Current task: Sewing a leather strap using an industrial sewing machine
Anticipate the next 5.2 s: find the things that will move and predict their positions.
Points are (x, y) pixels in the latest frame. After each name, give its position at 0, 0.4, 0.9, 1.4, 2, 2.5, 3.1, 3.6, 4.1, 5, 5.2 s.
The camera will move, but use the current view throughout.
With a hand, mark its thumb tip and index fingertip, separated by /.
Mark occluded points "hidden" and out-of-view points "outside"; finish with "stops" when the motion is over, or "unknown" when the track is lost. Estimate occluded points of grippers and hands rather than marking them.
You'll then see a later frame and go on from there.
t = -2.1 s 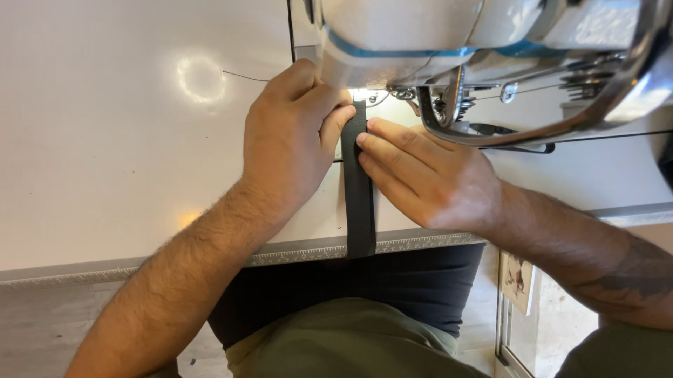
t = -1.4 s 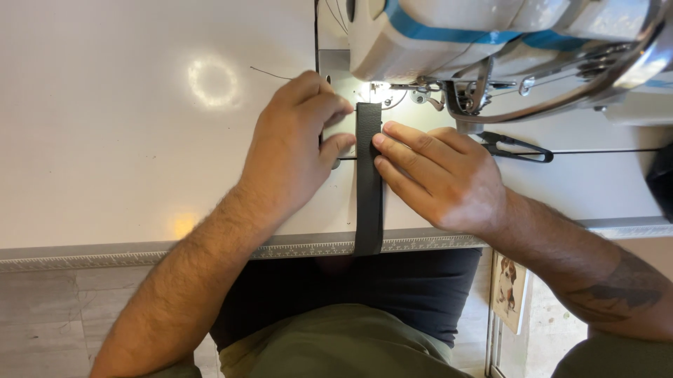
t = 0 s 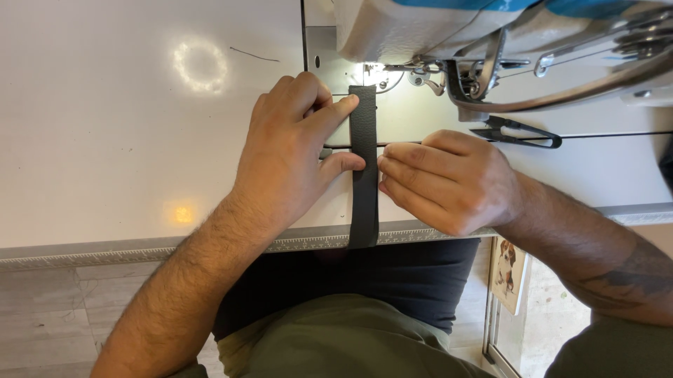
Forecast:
left hand: (365, 167)/(354, 102) (361, 166)/(352, 106) (355, 152)/(349, 90) (356, 147)/(345, 87) (354, 146)/(351, 79) (353, 130)/(350, 113) (367, 121)/(363, 117) (360, 132)/(369, 96) (359, 129)/(363, 88) stops
right hand: (377, 178)/(386, 176) (373, 175)/(367, 162) (370, 169)/(364, 141) (367, 170)/(362, 137) (397, 138)/(388, 129) (390, 137)/(392, 144) (391, 152)/(382, 145) (591, 200)/(592, 188) unknown

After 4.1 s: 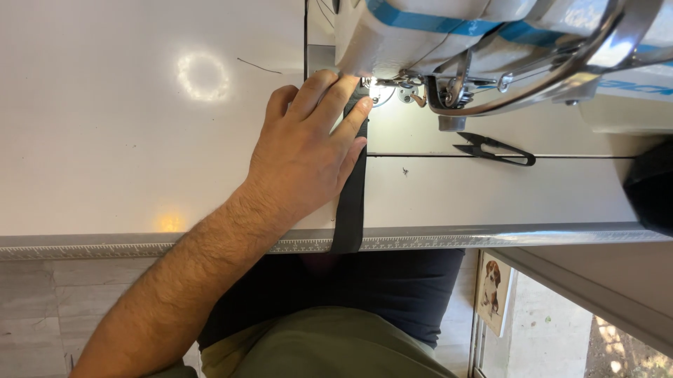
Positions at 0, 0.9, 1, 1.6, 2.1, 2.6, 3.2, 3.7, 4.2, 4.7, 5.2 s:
left hand: (357, 139)/(363, 101) (357, 140)/(363, 101) (357, 140)/(363, 101) (357, 142)/(364, 102) (356, 140)/(363, 99) (353, 132)/(355, 96) (360, 142)/(357, 109) (360, 150)/(359, 117) stops

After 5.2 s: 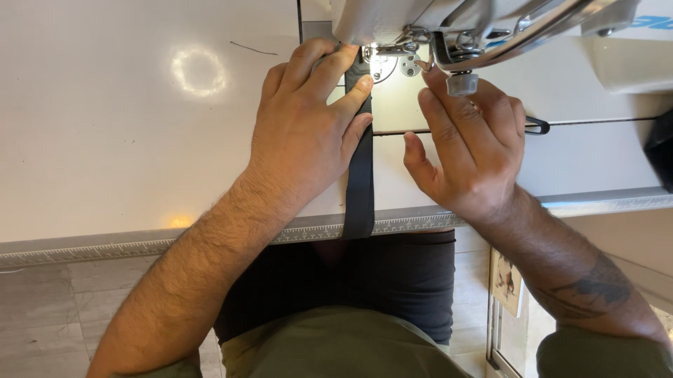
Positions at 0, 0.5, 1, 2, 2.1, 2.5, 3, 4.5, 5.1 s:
left hand: (365, 120)/(363, 81) (340, 129)/(357, 70) (340, 126)/(353, 126) (351, 140)/(352, 133) (348, 140)/(352, 133) (348, 135)/(352, 133) (345, 142)/(350, 130) (333, 128)/(344, 122) (323, 119)/(345, 109)
right hand: (412, 130)/(425, 92) (386, 145)/(385, 136) (380, 167)/(386, 164) (382, 166)/(388, 165) (384, 167)/(387, 164) (382, 154)/(375, 124) (376, 155)/(375, 122) (375, 144)/(374, 107) (373, 138)/(373, 97)

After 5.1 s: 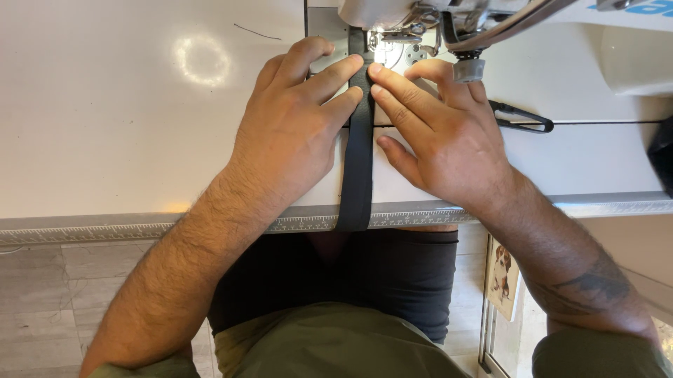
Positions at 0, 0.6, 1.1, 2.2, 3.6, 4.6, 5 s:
left hand: (324, 107)/(347, 97) (343, 109)/(350, 107) (347, 109)/(355, 117) (352, 119)/(356, 119) (349, 116)/(354, 114) (348, 101)/(354, 113) (357, 110)/(356, 121)
right hand: (375, 128)/(377, 86) (388, 132)/(387, 132) (391, 139)/(397, 148) (386, 133)/(379, 114) (386, 131)/(376, 102) (390, 145)/(386, 132) (386, 152)/(387, 147)

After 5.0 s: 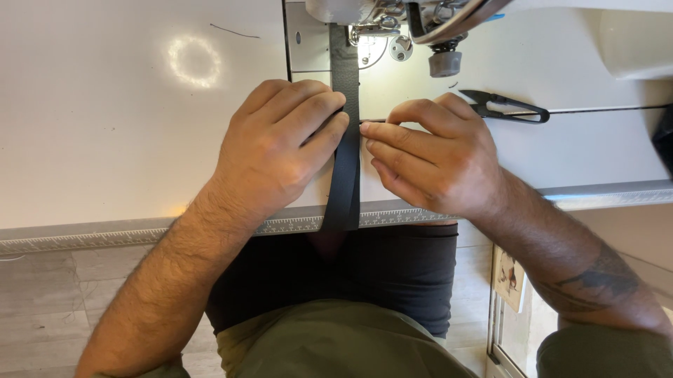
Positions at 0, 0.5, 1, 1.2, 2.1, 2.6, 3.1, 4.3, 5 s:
left hand: (337, 109)/(337, 120) (336, 114)/(338, 122) (333, 118)/(340, 119) (335, 118)/(339, 120) (334, 114)/(341, 118) (334, 116)/(343, 114) (331, 114)/(340, 117) (326, 100)/(328, 117) (323, 88)/(326, 108)
right hand: (370, 151)/(372, 146) (372, 151)/(370, 130) (370, 140)/(359, 111) (370, 139)/(362, 110) (366, 142)/(358, 108) (368, 138)/(358, 107) (366, 141)/(356, 105) (366, 131)/(357, 93) (361, 125)/(354, 82)

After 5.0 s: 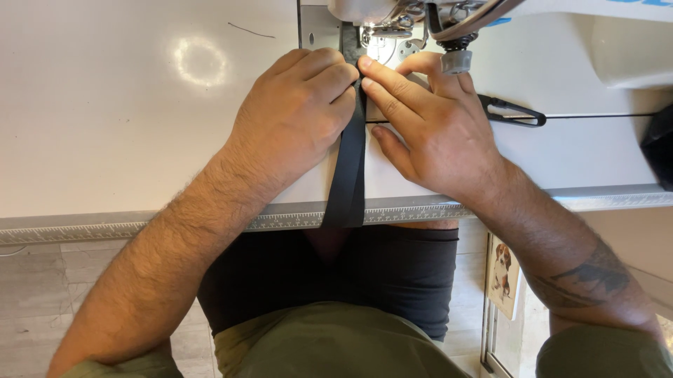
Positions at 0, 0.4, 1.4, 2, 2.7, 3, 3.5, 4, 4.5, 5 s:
left hand: (336, 84)/(338, 103) (342, 82)/(341, 95) (341, 79)/(345, 93) (344, 83)/(348, 91) (337, 90)/(349, 86) (332, 90)/(348, 83) (331, 87)/(347, 79) (338, 75)/(346, 68) (349, 104)/(346, 115) (352, 104)/(346, 115)
right hand: (371, 120)/(366, 78) (395, 118)/(389, 101) (383, 126)/(375, 105) (381, 126)/(371, 106) (380, 125)/(370, 100) (379, 122)/(370, 94) (382, 121)/(371, 90) (381, 119)/(373, 83) (384, 123)/(381, 105) (380, 124)/(377, 102)

